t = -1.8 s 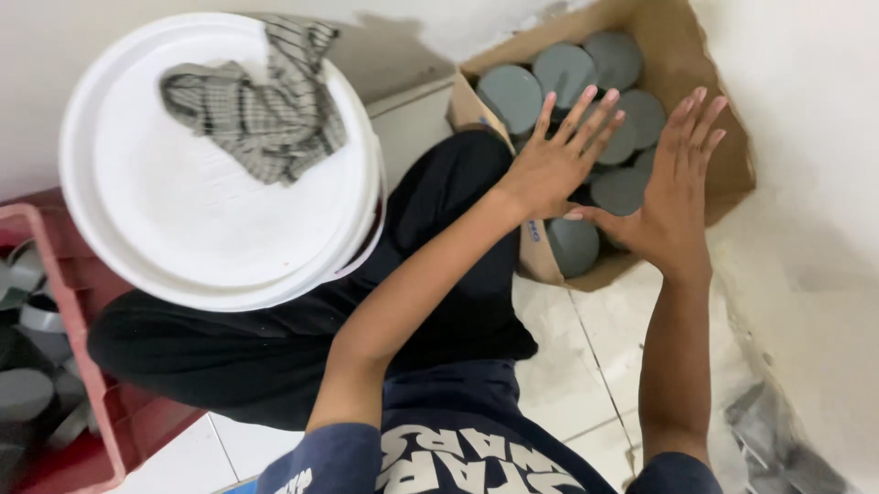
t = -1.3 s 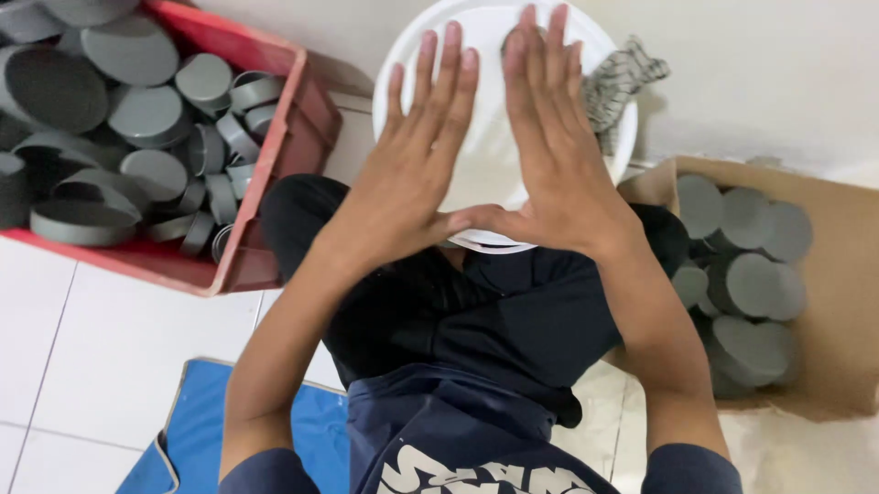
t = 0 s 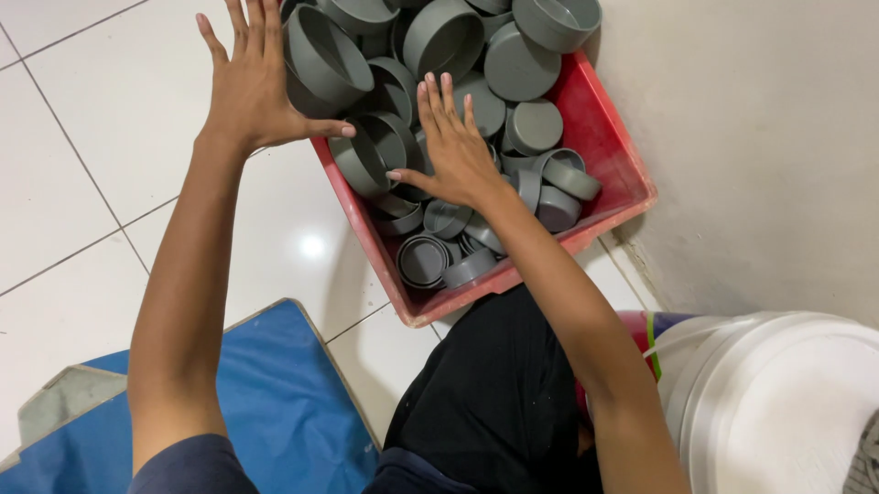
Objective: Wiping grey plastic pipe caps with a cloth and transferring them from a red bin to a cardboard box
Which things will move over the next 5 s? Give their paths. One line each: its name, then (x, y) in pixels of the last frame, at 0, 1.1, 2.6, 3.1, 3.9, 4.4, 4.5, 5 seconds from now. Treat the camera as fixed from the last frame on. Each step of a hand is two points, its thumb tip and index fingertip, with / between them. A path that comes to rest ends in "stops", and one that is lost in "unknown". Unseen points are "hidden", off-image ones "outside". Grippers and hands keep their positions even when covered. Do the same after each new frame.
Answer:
grey plastic pipe cap: hidden (696, 190) outside outside outside outside outside outside
grey checked cloth: (867, 460) (867, 460) outside outside outside outside outside outside
left hand: (357, 136)/outside (654, 282)/(718, 107) outside outside outside outside outside outside
right hand: (388, 175)/(421, 85) (658, 275)/(801, 163) outside outside outside outside outside outside

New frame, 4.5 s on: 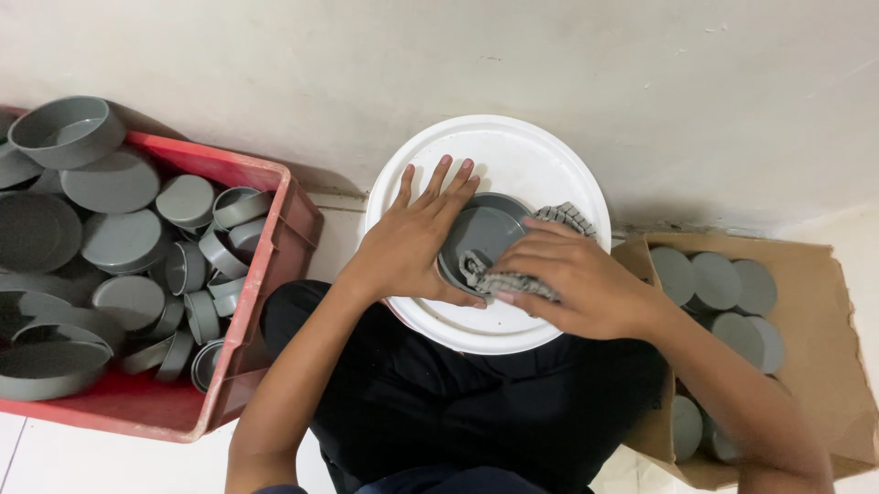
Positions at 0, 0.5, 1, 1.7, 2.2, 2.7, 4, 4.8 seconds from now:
grey checked cloth: (538, 250) (532, 174) (571, 180) (571, 180) (571, 180) (571, 180) (571, 180) (521, 222)
left hand: (481, 312)/(479, 183) (481, 322)/(480, 173) (454, 317)/(460, 178) (451, 299)/(475, 209) (461, 240)/(427, 239) (460, 256)/(437, 229) (485, 325)/(477, 192) (496, 304)/(489, 173)
right hand: (502, 303)/(497, 281) (518, 228)/(510, 199) (509, 317)/(507, 189) (547, 286)/(521, 215) (513, 268)/(529, 238) (557, 194)/(548, 245) (535, 285)/(542, 242) (497, 274)/(507, 257)

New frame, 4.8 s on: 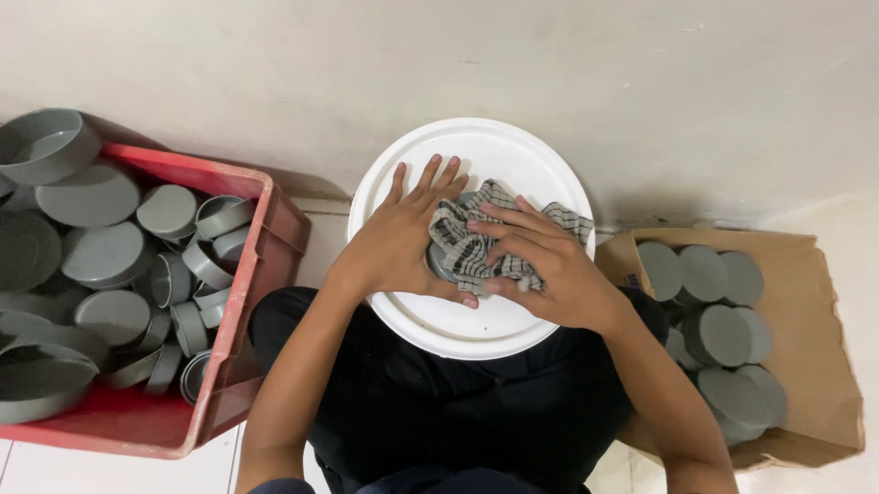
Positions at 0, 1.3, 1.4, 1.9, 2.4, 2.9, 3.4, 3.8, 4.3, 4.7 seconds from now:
grey plastic pipe cap: (460, 255) (459, 235) (465, 229) (461, 240) (452, 241) (451, 242) (458, 243) (452, 245) stops
grey checked cloth: (497, 236) (514, 241) (511, 254) (506, 232) (498, 210) (503, 205) (515, 199) (504, 207) (510, 214) (512, 215)
left hand: (480, 315)/(469, 182) (460, 303)/(459, 176) (458, 301)/(462, 176) (458, 300)/(463, 175) (474, 307)/(458, 177) stops
right hand: (478, 286)/(488, 268) (462, 301)/(438, 271) (479, 320)/(452, 290) (484, 265)/(460, 238) (460, 309)/(446, 258) (463, 309)/(459, 270) (472, 256)/(470, 207) (472, 279)/(465, 237) (480, 298)/(483, 212) (467, 253)/(454, 211)

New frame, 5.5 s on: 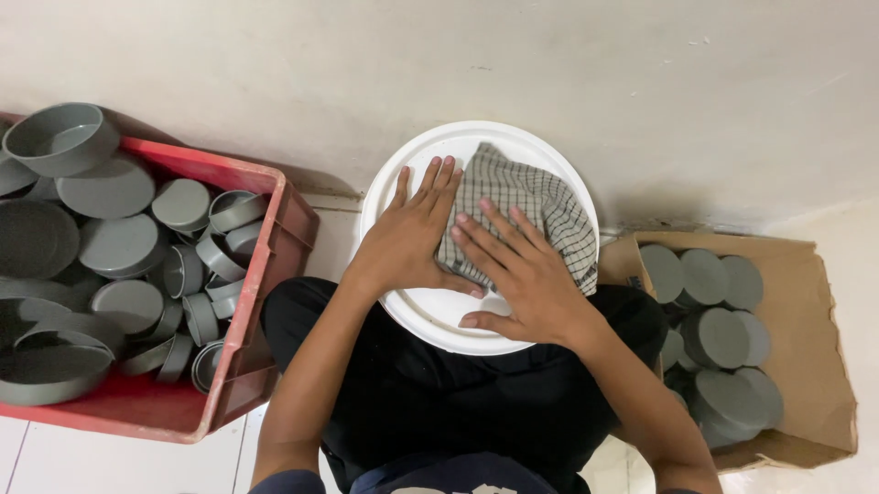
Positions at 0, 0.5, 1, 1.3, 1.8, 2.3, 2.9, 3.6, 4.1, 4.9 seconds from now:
grey plastic pipe cap: (466, 250) (471, 255) (474, 241) (471, 247) (466, 257) (477, 241) (483, 237) (485, 236) (472, 237) (484, 236)
grey checked cloth: (522, 213) (533, 205) (532, 206) (516, 209) (526, 204) (529, 201) (537, 202) (534, 199) (533, 218) (541, 212)
right hand: (454, 329)/(451, 234) (455, 298)/(463, 205) (470, 298)/(477, 219) (454, 348)/(446, 247) (446, 326)/(456, 219) (469, 304)/(477, 212) (488, 305)/(493, 218) (491, 302)/(498, 211) (503, 336)/(494, 258) (508, 313)/(505, 235)

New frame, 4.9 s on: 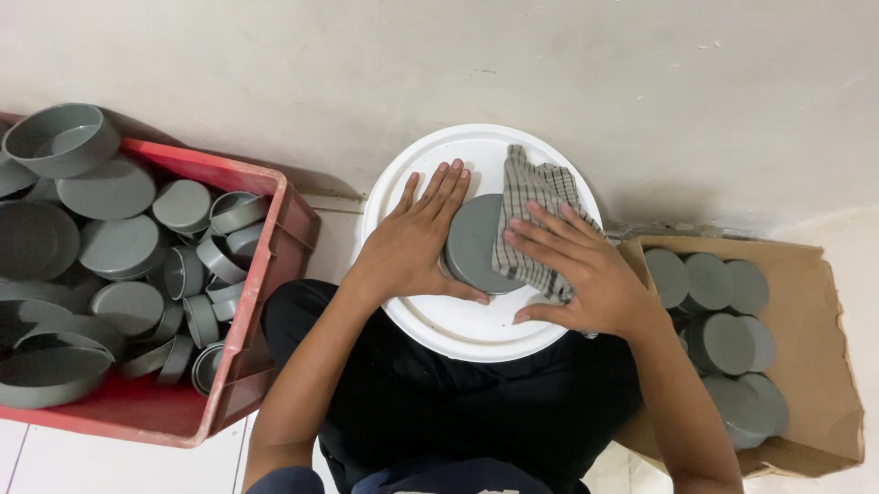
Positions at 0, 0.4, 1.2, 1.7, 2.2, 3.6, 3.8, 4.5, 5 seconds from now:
grey plastic pipe cap: (486, 243) (456, 243) (457, 243) (468, 265) (484, 247) (488, 243) (462, 262) (459, 270) (490, 248)
grey checked cloth: (544, 220) (530, 227) (528, 230) (535, 213) (542, 221) (552, 220) (544, 228) (544, 230) (555, 231)
left hand: (489, 308)/(470, 175) (471, 303)/(466, 174) (472, 299)/(466, 176) (483, 307)/(468, 174) (488, 311)/(470, 174) (491, 308)/(472, 172) (484, 304)/(471, 173) (486, 310)/(478, 176) (492, 313)/(477, 177)
right hand: (510, 321)/(507, 242) (473, 358)/(459, 260) (481, 366)/(469, 272) (456, 333)/(459, 223) (488, 314)/(495, 214) (495, 309)/(504, 226) (457, 334)/(461, 237) (466, 344)/(469, 240) (494, 316)/(510, 220)

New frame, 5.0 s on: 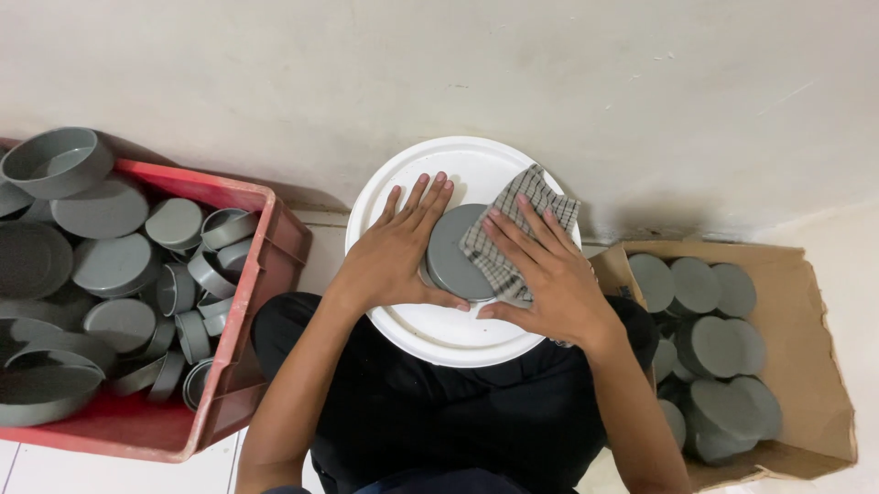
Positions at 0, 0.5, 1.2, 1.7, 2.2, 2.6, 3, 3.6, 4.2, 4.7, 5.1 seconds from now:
grey plastic pipe cap: (466, 252) (466, 250) (461, 248) (457, 251) (453, 255) (464, 250) (438, 260) (459, 252) (467, 250) (466, 248) (448, 256)
grey checked cloth: (525, 233) (522, 253) (513, 250) (498, 243) (515, 237) (517, 253) (507, 242) (522, 243) (531, 259) (515, 264) (509, 248)
left hand: (468, 315)/(452, 185) (464, 309)/(450, 183) (455, 304)/(446, 185) (440, 303)/(446, 187) (464, 312)/(448, 188) (459, 310)/(448, 188) (452, 308)/(447, 189) (466, 316)/(450, 187) (468, 315)/(449, 187) (455, 305)/(450, 187) (461, 312)/(450, 188)
right hand: (470, 317)/(482, 225) (484, 355)/(478, 278) (478, 355)/(467, 275) (434, 348)/(427, 257) (448, 312)/(458, 219) (483, 350)/(476, 284) (433, 325)/(435, 228) (466, 299)/(471, 215) (506, 298)/(493, 248) (477, 368)/(467, 288) (448, 317)/(457, 220)

